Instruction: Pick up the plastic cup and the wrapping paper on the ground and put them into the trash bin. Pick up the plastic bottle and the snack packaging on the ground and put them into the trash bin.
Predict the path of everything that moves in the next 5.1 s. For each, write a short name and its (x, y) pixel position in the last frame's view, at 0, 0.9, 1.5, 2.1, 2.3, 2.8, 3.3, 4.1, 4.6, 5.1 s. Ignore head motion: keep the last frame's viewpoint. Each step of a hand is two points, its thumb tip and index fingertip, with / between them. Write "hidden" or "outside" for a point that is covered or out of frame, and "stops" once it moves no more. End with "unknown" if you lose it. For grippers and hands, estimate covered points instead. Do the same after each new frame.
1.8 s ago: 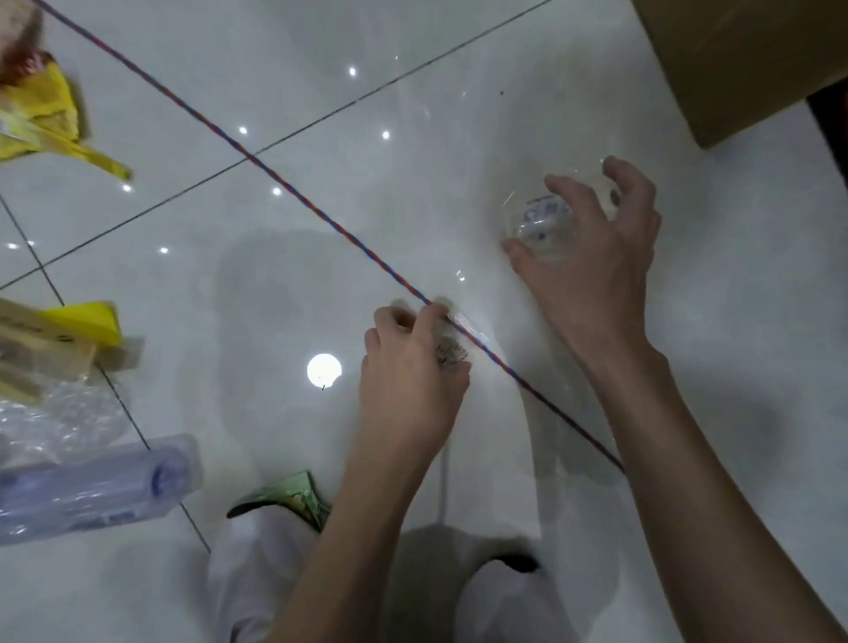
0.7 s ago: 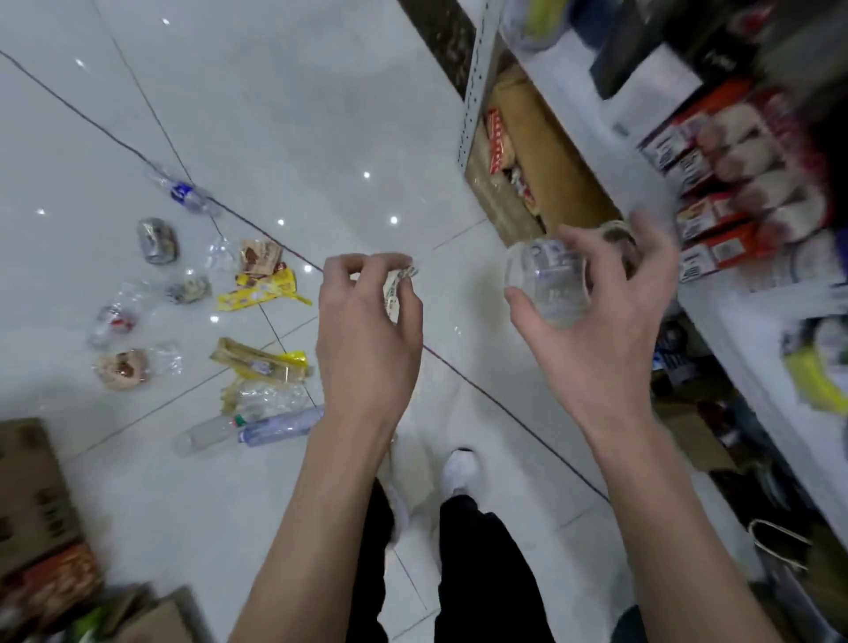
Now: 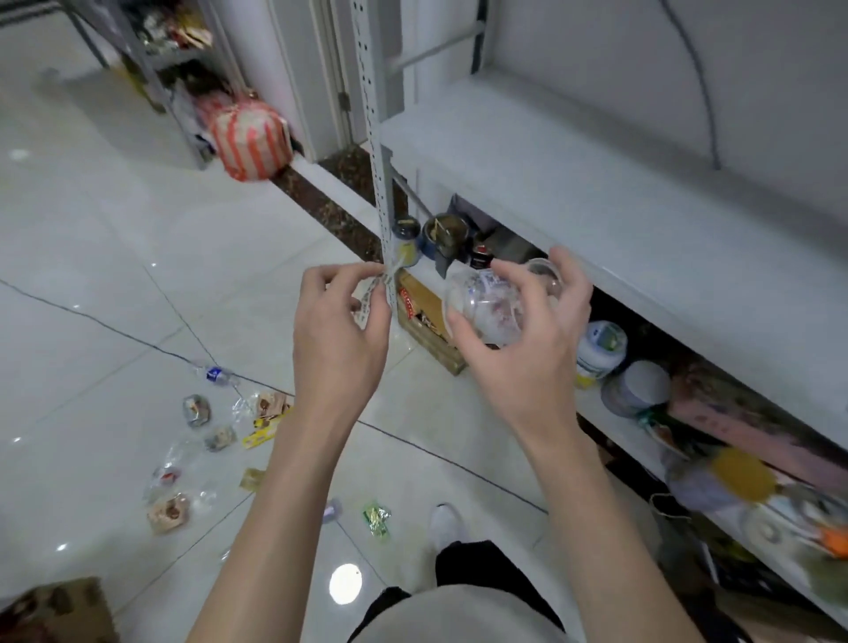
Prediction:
clear plastic cup: (494, 302) outside outside outside outside outside outside hidden hidden hidden
small crumpled clear wrapper: (368, 297) outside outside outside hidden hidden hidden hidden hidden hidden
left hand: (383, 285)/(388, 267) outside outside outside outside outside outside outside outside outside/(101, 625)
right hand: (455, 314)/(491, 271) outside outside outside outside outside outside outside outside (280, 586)/(292, 522)

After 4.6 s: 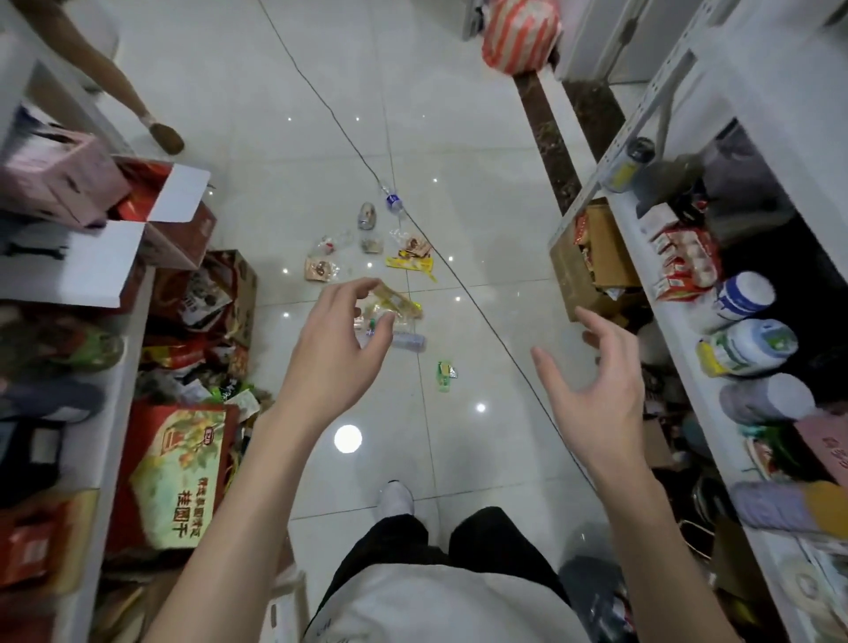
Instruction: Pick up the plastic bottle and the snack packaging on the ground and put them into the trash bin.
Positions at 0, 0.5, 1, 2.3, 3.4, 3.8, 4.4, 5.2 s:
purple-tinted plastic bottle: (399, 339) (399, 339) (399, 339) (395, 345) (395, 291) (413, 180) (460, 141) (772, 521)
green snack packet: (445, 375) (445, 375) (445, 375) (442, 369) (458, 303) (520, 204) (613, 196) outside
left hand: (388, 314)/(377, 279) (395, 227)/(387, 207) (408, 273)/(405, 260) (409, 352)/(416, 335) (413, 294)/(413, 267) (452, 171)/(456, 124) (512, 139)/(539, 63) outside
right hand: (539, 352)/(574, 311) (490, 254)/(513, 229) (448, 288)/(461, 270) (432, 371)/(441, 359) (446, 296)/(456, 281) (505, 176)/(532, 152) (592, 163)/(653, 121) outside

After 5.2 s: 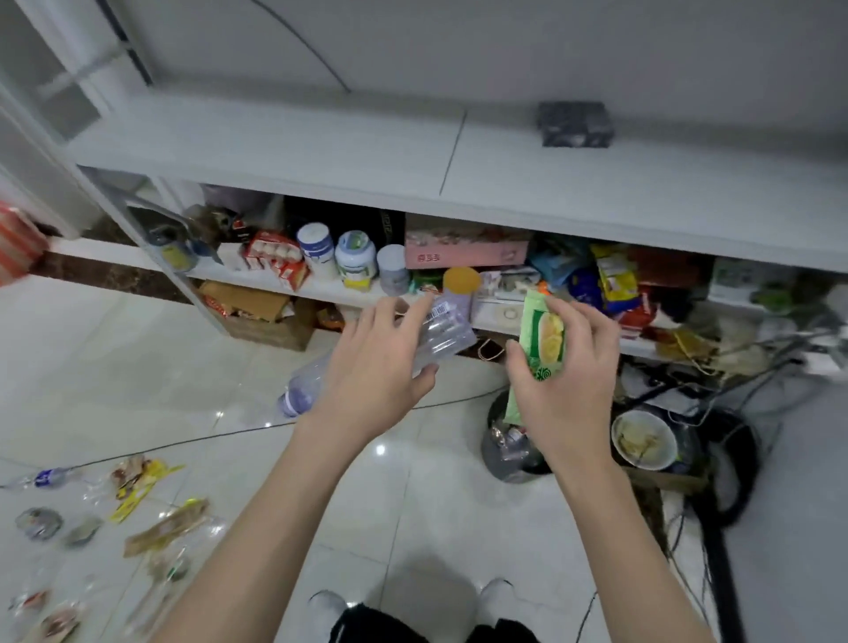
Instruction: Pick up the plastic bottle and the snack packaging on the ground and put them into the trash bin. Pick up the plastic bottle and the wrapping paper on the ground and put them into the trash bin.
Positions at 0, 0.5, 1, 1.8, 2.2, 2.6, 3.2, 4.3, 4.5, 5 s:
purple-tinted plastic bottle: (379, 358) (517, 368) (519, 414) (515, 431) (522, 435) (522, 435) (522, 435) hidden hidden hidden
green snack packet: (538, 347) (661, 394) (636, 409) (576, 438) (550, 437) (550, 437) (550, 437) hidden hidden hidden
left hand: (436, 361)/(428, 291) (586, 362)/(575, 300) (574, 371)/(555, 337) (542, 390)/(523, 379) (526, 382)/(512, 374) (564, 344)/(546, 333) (603, 260)/(569, 232) outside outside outside
right hand: (511, 347)/(549, 303) (661, 368)/(698, 337) (623, 370)/(649, 352) (565, 413)/(579, 403) (559, 409)/(575, 399) (594, 356)/(608, 341) (641, 275)/(645, 230) (106, 564)/(84, 526) (40, 544)/(20, 514) outside

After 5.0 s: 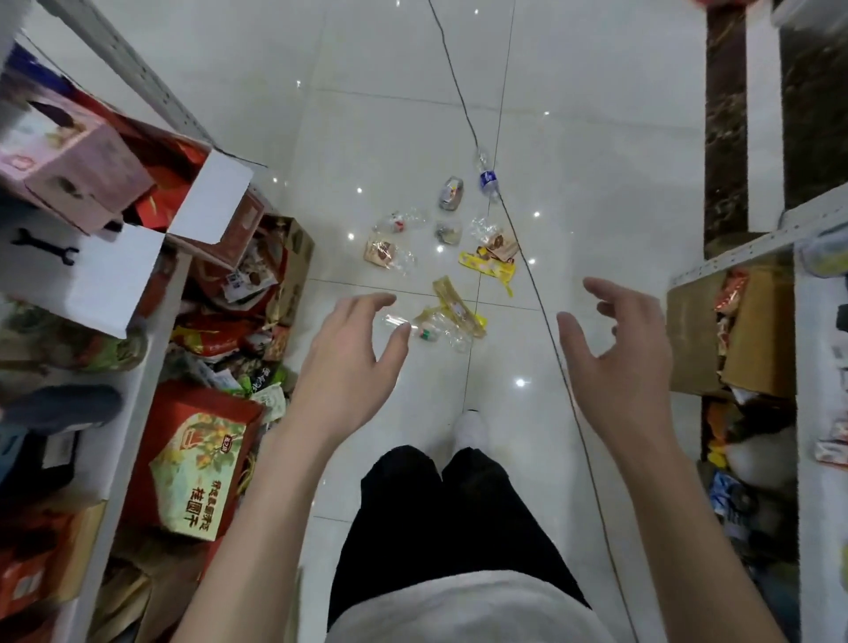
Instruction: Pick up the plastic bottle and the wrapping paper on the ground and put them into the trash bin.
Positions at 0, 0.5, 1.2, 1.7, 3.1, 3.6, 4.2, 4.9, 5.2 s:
clear bottle with green and red label: (408, 326) (408, 326) (409, 327) (402, 323) (522, 76) (648, 297) outside outside outside
long tan translucent wrapper: (456, 306) (456, 306) (452, 297) (459, 289) (808, 39) outside outside outside outside
left hand: (405, 324)/(394, 295) (409, 265)/(404, 255) (418, 339)/(415, 318) (411, 335)/(408, 315) (562, 149)/outside (687, 389)/(748, 221) outside outside outside
right hand: (564, 317)/(582, 282) (482, 268)/(493, 252) (450, 309)/(456, 299) (457, 308)/(459, 296) outside outside unknown

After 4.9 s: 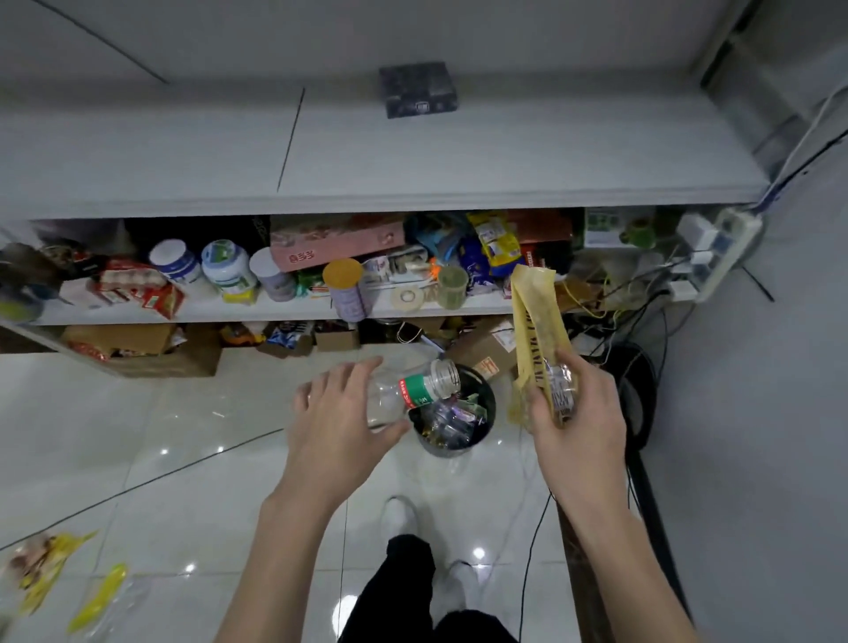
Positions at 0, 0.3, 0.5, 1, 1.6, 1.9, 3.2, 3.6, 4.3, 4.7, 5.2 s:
clear bottle with green and red label: (387, 396) (398, 357) (409, 352) (433, 379) (434, 390) (434, 390) hidden hidden hidden hidden hidden
long tan translucent wrapper: (541, 342) (530, 341) (511, 352) (485, 383) (464, 424) (464, 424) (464, 424) hidden hidden hidden hidden
left hand: (409, 414)/(377, 350) (420, 370)/(383, 332) (428, 357)/(392, 332) (448, 377)/(418, 371) (433, 392)/(414, 388) (422, 352)/(401, 346) (245, 589)/(225, 569) outside outside outside (24, 640)/outside
right hand: (532, 390)/(555, 350) (506, 341)/(523, 311) (488, 339)/(501, 316) (476, 376)/(482, 360) (464, 389)/(468, 374) (453, 347)/(455, 331) (321, 446)/(293, 422) (25, 603)/outside outside outside (43, 591)/(29, 589)

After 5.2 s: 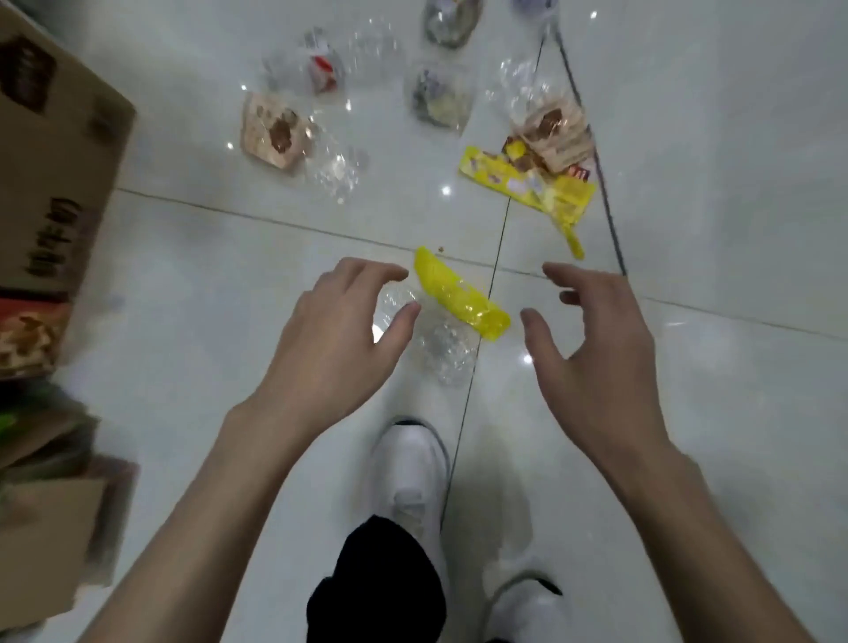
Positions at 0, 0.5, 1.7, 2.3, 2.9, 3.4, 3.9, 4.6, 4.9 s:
crumpled clear plastic bottle: (431, 334) (422, 327) (385, 299) (370, 241) hidden hidden hidden hidden hidden
bright yellow wrapper: (460, 294) (446, 283) (451, 291) (557, 236) hidden hidden hidden hidden hidden
left hand: (416, 301)/(407, 271) (435, 328)/(423, 300) (409, 332)/(399, 287) (419, 306)/(405, 203) unknown
right hand: (528, 315)/(545, 272) (451, 309)/(461, 280) (463, 317)/(459, 306) (574, 288)/(564, 264) unknown

